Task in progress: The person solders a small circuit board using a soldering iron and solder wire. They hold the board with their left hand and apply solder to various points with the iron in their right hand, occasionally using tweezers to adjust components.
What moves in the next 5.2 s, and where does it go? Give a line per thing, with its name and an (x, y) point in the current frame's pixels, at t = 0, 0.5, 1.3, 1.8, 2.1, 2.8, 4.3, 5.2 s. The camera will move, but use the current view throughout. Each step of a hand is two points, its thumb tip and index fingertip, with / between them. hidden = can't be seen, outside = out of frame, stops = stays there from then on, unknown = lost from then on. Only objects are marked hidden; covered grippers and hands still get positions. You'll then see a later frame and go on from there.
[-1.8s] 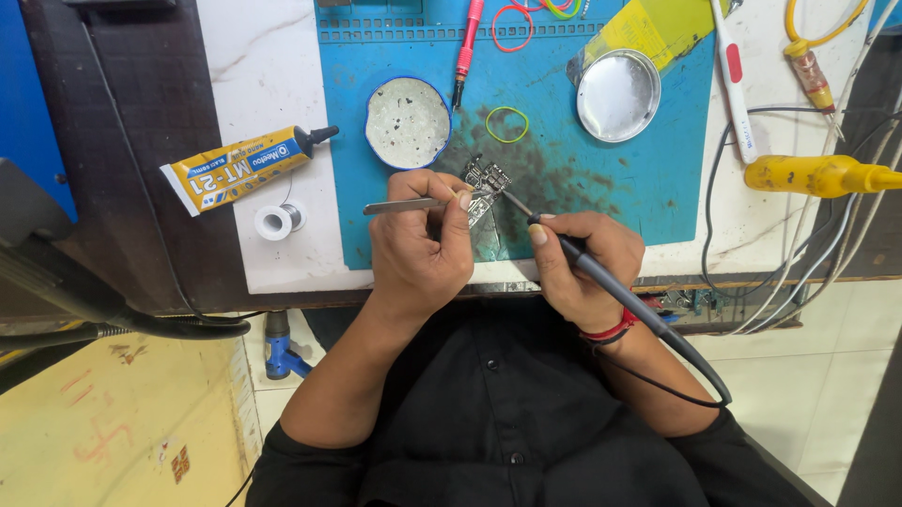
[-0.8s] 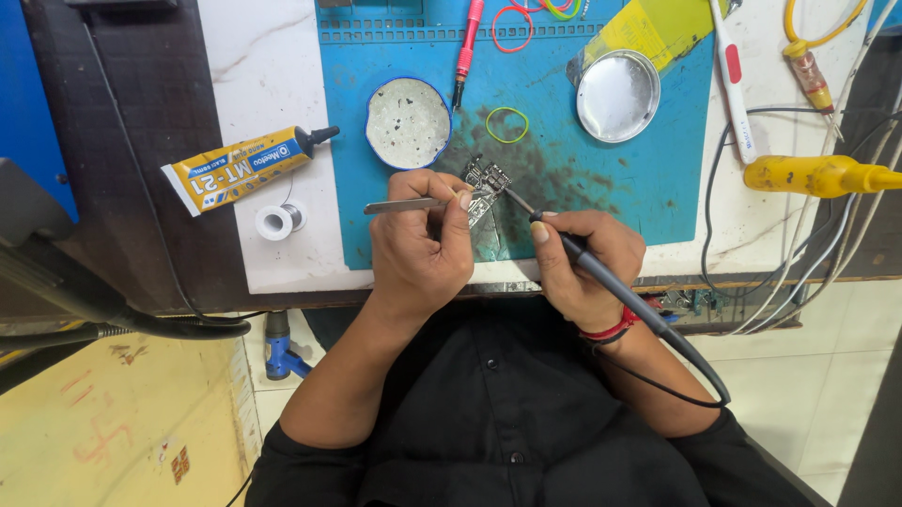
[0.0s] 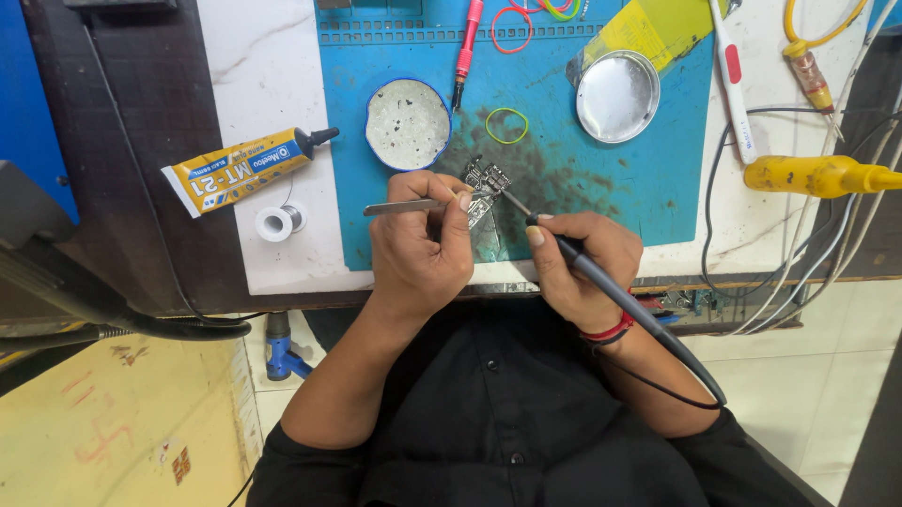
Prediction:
black and grey soldering iron: (584, 263) (584, 263) (582, 264) (582, 263) (581, 263) (515, 251) (581, 275) (580, 278)
metal tweezers: (424, 204) (424, 204) (424, 205) (425, 204) (425, 205) (375, 217) (429, 205) (427, 206)
small black circuit board: (481, 192) (481, 192) (481, 192) (482, 191) (481, 192) (468, 209) (483, 187) (481, 188)
left hand: (463, 196)/(446, 192) (464, 195)/(447, 194) (463, 197)/(446, 193) (463, 196)/(446, 192) (463, 196)/(446, 194) (413, 208)/(382, 199) (468, 199)/(451, 195) (466, 200)/(449, 197)
right hand: (535, 226)/(547, 221) (534, 226)/(546, 220) (533, 227)/(544, 223) (531, 227)/(544, 219) (535, 228)/(546, 222) (488, 221)/(490, 175) (535, 242)/(542, 236) (535, 244)/(540, 239)

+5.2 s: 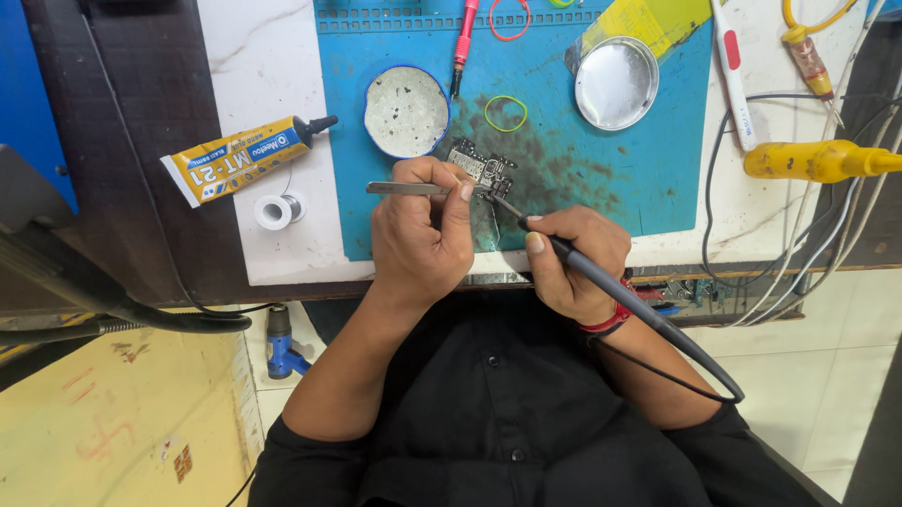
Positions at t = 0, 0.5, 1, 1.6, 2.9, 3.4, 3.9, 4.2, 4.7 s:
black and grey soldering iron: (579, 261) (578, 261) (578, 260) (577, 261) (573, 263) (535, 239) (534, 231) stops
metal tweezers: (426, 189) (425, 189) (426, 187) (425, 189) (424, 189) (389, 201) (361, 157) (366, 153) (359, 157)
left hand: (465, 183)/(448, 179) (464, 183)/(447, 179) (467, 182)/(447, 180) (463, 182)/(446, 180) (462, 182)/(445, 178) (432, 189)/(410, 177) (399, 142)/(385, 132) (401, 139)/(390, 133) (396, 141)/(384, 138)
right hand: (535, 228)/(539, 222) (532, 227)/(539, 221) (532, 227)/(539, 220) (532, 229)/(539, 220) (529, 230)/(536, 222) (498, 212)/(517, 172) (498, 197)/(511, 162) stops

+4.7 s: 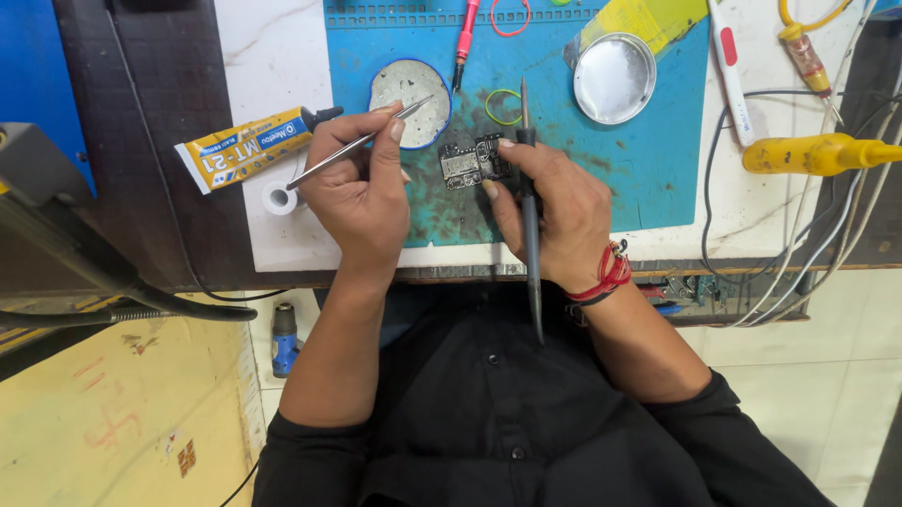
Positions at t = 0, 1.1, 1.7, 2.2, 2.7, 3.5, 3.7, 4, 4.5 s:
black and grey soldering iron: (528, 211) (585, 228) (578, 214) (575, 214) (573, 213) (571, 216) stops
metal tweezers: (361, 141) (410, 184) (420, 173) stops
left hand: (397, 126)/(385, 123) (452, 170)/(440, 166) (457, 160)/(442, 158) (456, 160)/(442, 158) (453, 159)/(441, 159) (448, 159)/(436, 160) stops
right hand: (493, 183)/(507, 146) (541, 184)/(554, 165) (531, 180)/(537, 172) (525, 180)/(530, 173) (524, 181)/(530, 174) stops

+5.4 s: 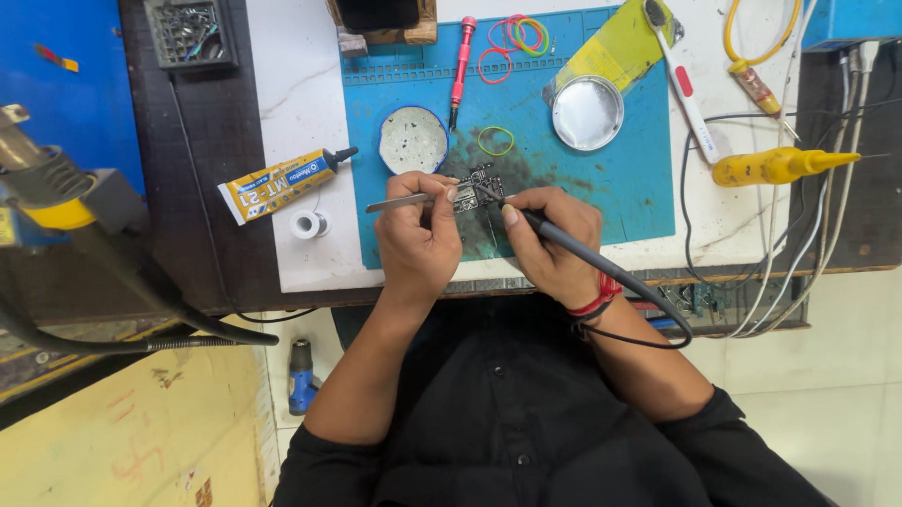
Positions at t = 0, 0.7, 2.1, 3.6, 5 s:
small black circuit board: (476, 189) (475, 212) (474, 185) stops
right hand: (509, 209)/(515, 202) (507, 226)/(513, 221) (511, 202)/(516, 198) stops

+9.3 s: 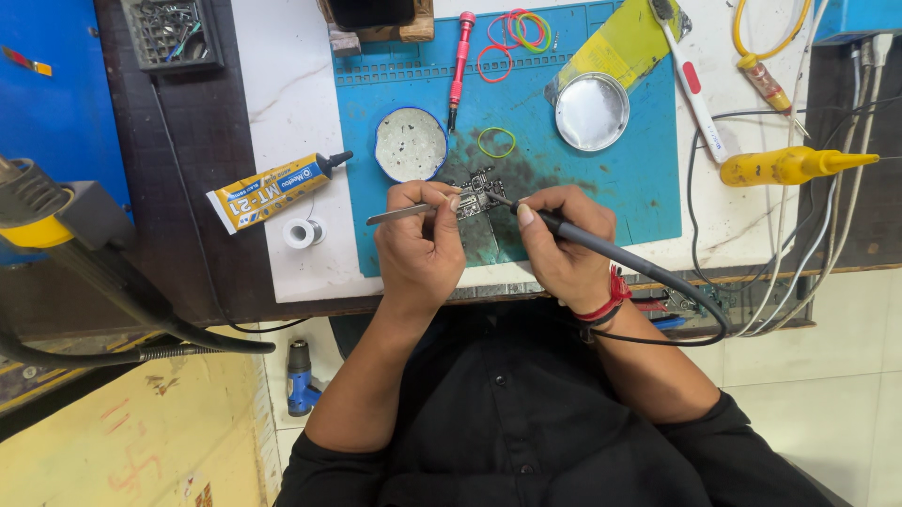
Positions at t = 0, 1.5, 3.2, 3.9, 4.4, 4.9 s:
black and grey soldering iron: (574, 232) (566, 253) stops

